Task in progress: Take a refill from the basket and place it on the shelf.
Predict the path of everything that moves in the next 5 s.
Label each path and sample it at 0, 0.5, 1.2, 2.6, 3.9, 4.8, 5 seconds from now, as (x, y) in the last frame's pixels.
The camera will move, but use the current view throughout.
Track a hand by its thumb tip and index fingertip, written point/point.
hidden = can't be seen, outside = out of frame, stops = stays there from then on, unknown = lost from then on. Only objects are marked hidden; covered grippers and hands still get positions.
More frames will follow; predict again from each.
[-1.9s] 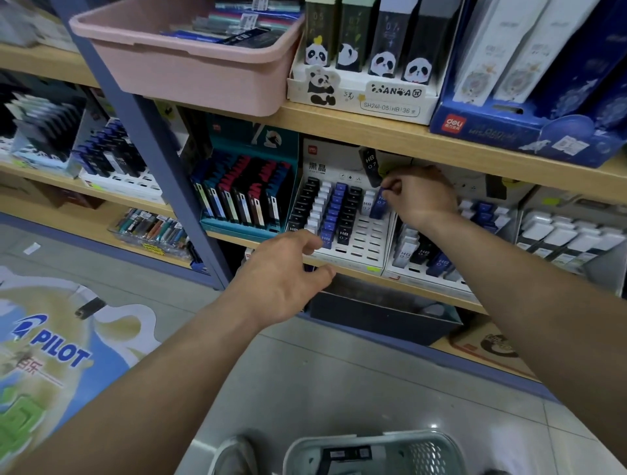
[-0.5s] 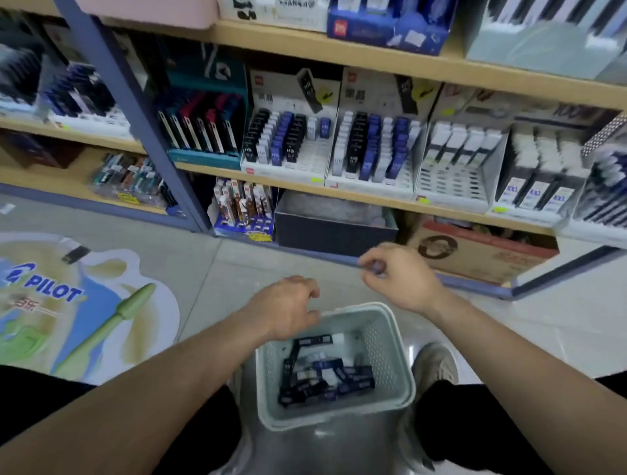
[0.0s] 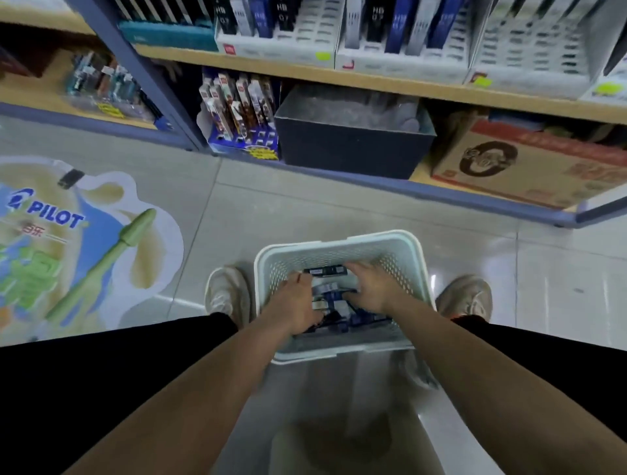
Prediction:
bunch of pencil lead refill cases: (331, 299) (330, 298) (336, 303) (337, 305) (326, 299) (324, 307) (323, 309)
left hand: (326, 313)/(308, 277) (332, 313)/(304, 274) (338, 329)/(323, 290) (335, 322)/(332, 302) (328, 298)/(338, 289) (335, 296)/(328, 291) (334, 301)/(318, 292)
right hand: (341, 296)/(342, 262) (341, 312)/(339, 274) (346, 311)/(345, 267) (345, 314)/(346, 299) (341, 291)/(335, 297) (342, 296)/(337, 290) (344, 305)/(335, 301)

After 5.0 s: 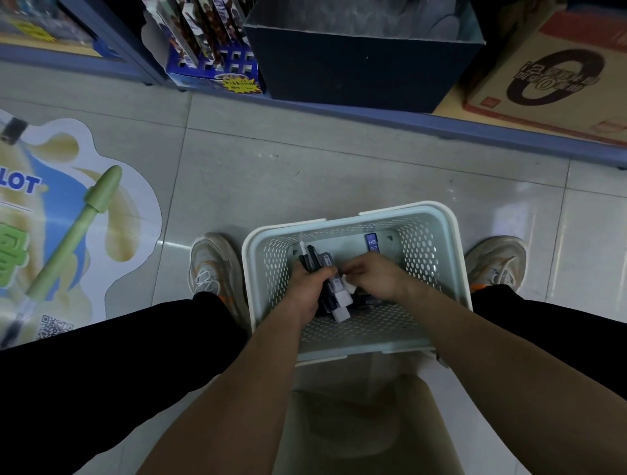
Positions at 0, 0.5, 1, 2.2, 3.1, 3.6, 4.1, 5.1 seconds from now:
bunch of pencil lead refill cases: (324, 281) (325, 288) (312, 284) outside outside outside outside outside
gray refill case with white cap: hidden (351, 270) (396, 290) hidden outside hidden hidden hidden
left hand: (338, 273)/(318, 260) (340, 282)/(341, 271) (339, 280)/(330, 253) outside outside outside unknown
right hand: (349, 278)/(338, 272) (365, 269)/(358, 266) (414, 242)/(411, 252) outside outside outside outside unknown

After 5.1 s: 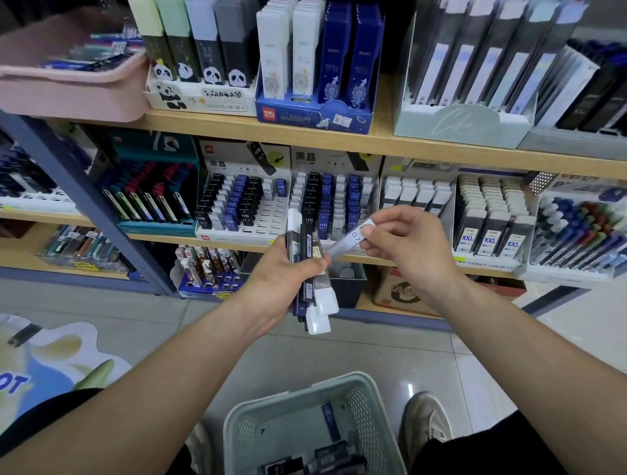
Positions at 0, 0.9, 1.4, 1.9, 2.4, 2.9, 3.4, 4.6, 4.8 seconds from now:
bunch of pencil lead refill cases: (307, 272) (182, 267) (175, 266) (173, 259) (209, 250) (221, 251) (240, 256) (309, 261) (309, 259)
pale translucent refill case: (349, 240) (266, 189) (265, 190) (262, 189) (261, 194) (261, 194) (261, 194) hidden hidden
gray refill case with white cap: hidden hidden hidden (180, 260) (224, 257) (264, 239) (289, 228) (399, 203) (398, 206)
gray refill case with white cap: hidden hidden hidden hidden hidden (239, 279) (255, 286) (316, 291) (316, 290)
left hand: (329, 260)/(316, 247) (200, 247)/(191, 236) (193, 245)/(186, 238) (191, 241)/(181, 229) (232, 235)/(224, 223) (237, 233)/(232, 225) (260, 236)/(255, 229) (331, 246)/(322, 242) (331, 245)/(321, 240)
right hand: (366, 230)/(371, 223) (265, 183)/(265, 182) (264, 181)/(265, 181) (261, 189)/(261, 186) (233, 273)/(240, 257) (283, 243)/(273, 231) (304, 238)/(306, 208) (407, 198)/(406, 197) (407, 201)/(404, 196)

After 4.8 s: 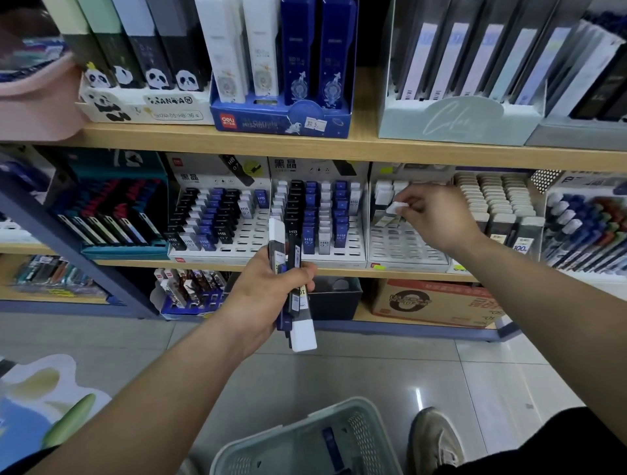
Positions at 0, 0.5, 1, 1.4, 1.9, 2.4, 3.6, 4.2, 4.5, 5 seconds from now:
bunch of pencil lead refill cases: (291, 284) (286, 281) (277, 276) (258, 264) (251, 270) (276, 279) (288, 279) (277, 271) (261, 262) (231, 266)
gray refill case with white cap: (390, 214) (383, 211) (380, 214) (377, 217) (377, 217) hidden hidden hidden hidden hidden
gray refill case with white cap: (301, 319) (298, 314) (290, 311) (283, 297) (284, 282) (353, 241) (406, 210) (399, 214) stops
black refill case: hidden hidden hidden hidden (271, 306) (287, 318) (296, 321) (289, 311) (272, 300) (274, 279)
gray refill case with white cap: hidden hidden hidden hidden hidden (259, 244) (277, 242) (263, 236) (243, 229) (215, 237)
left hand: (314, 267)/(304, 260) (310, 263)/(299, 256) (298, 259)/(290, 252) (281, 251)/(271, 243) (269, 261)/(263, 248) (295, 271)/(284, 254) (312, 271)/(301, 255) (300, 264)/(289, 246) (284, 256)/(273, 240) (259, 260)/(246, 247)
right hand: (400, 207)/(396, 202) (400, 200)/(392, 194) (375, 217)/(367, 202) (282, 300)/(289, 290) (295, 278)/(287, 273) (371, 227)/(378, 220) (422, 199)/(416, 188) (370, 227)/(366, 223) (272, 315)/(285, 307) (289, 272)/(281, 263)

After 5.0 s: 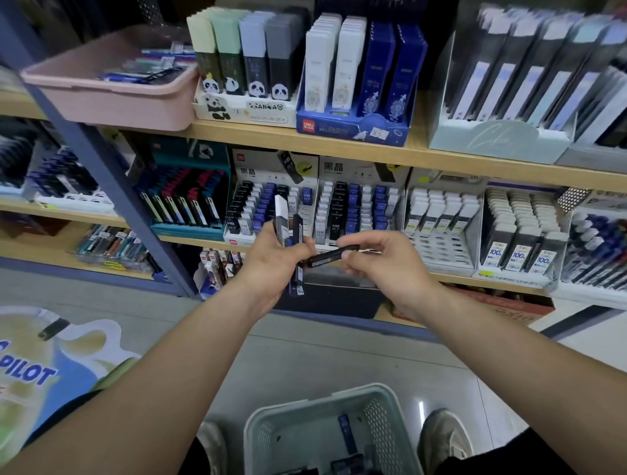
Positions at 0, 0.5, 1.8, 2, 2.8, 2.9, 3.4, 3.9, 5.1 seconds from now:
bunch of pencil lead refill cases: (292, 245) (298, 256) (204, 263) (204, 261) (287, 269) (295, 269) (326, 274) (351, 274) (350, 271)
black refill case: (331, 257) (334, 251) (270, 222) (267, 225) (272, 226) (272, 226) (272, 226) hidden hidden
gray refill case with white cap: (282, 219) (293, 229) (184, 229) (184, 227) (303, 214) (324, 201) (391, 218) (455, 213) (451, 219)
black refill case: hidden hidden hidden hidden (299, 264) (308, 260) (335, 263) (359, 262) (357, 260)
blue HB refill case: hidden hidden hidden hidden (289, 250) (295, 246) (331, 253) (354, 253) (352, 251)
left hand: (316, 242)/(305, 231) (320, 261)/(313, 242) (228, 260)/(219, 245) (229, 260)/(221, 244) (316, 274)/(312, 254) (322, 270)/(321, 251) (350, 264)/(350, 253) (373, 264)/(369, 256) (370, 260)/(368, 252)
right hand: (342, 254)/(337, 245) (339, 244)/(343, 224) (278, 219)/(274, 213) (273, 222)/(264, 215) (312, 197)/(316, 199) (334, 185)/(340, 186) (400, 202)/(405, 204) (459, 207)/(461, 206) (465, 212)/(458, 203)

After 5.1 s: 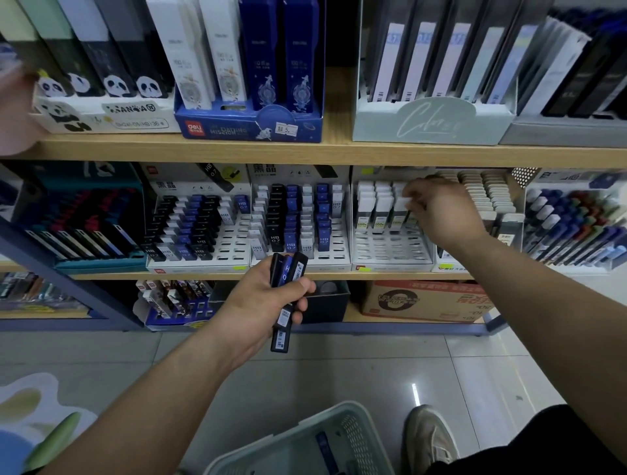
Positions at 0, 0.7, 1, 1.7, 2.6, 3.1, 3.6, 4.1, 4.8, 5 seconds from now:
bunch of pencil lead refill cases: (286, 297) (276, 303) (267, 307) (247, 296) (224, 314) (183, 322) (175, 326) (188, 321) (183, 327) (153, 333)
black refill case: (293, 282) (287, 292) (284, 287) (296, 275) (285, 260) (269, 243) (269, 248) hidden hidden hidden
blue HB refill case: (285, 272) (278, 277) (273, 281) (248, 270) (229, 287) (189, 292) (180, 295) (197, 291) (209, 264) (232, 236)
left hand: (308, 280)/(306, 271) (303, 286)/(305, 274) (297, 289)/(298, 279) (275, 278)/(271, 264) (244, 284)/(249, 280) (206, 291)/(213, 283) (197, 296)/(204, 284) (217, 292)/(225, 285) (213, 299)/(220, 285) (173, 304)/(181, 288)
right hand: (415, 202)/(407, 193) (297, 259)/(298, 257) (296, 254)/(292, 251) (314, 281)/(316, 273) (293, 243)/(303, 235) (271, 239)/(275, 230) (271, 241)/(273, 234) (209, 269)/(204, 270) (229, 245)/(229, 241) (243, 221)/(247, 217)

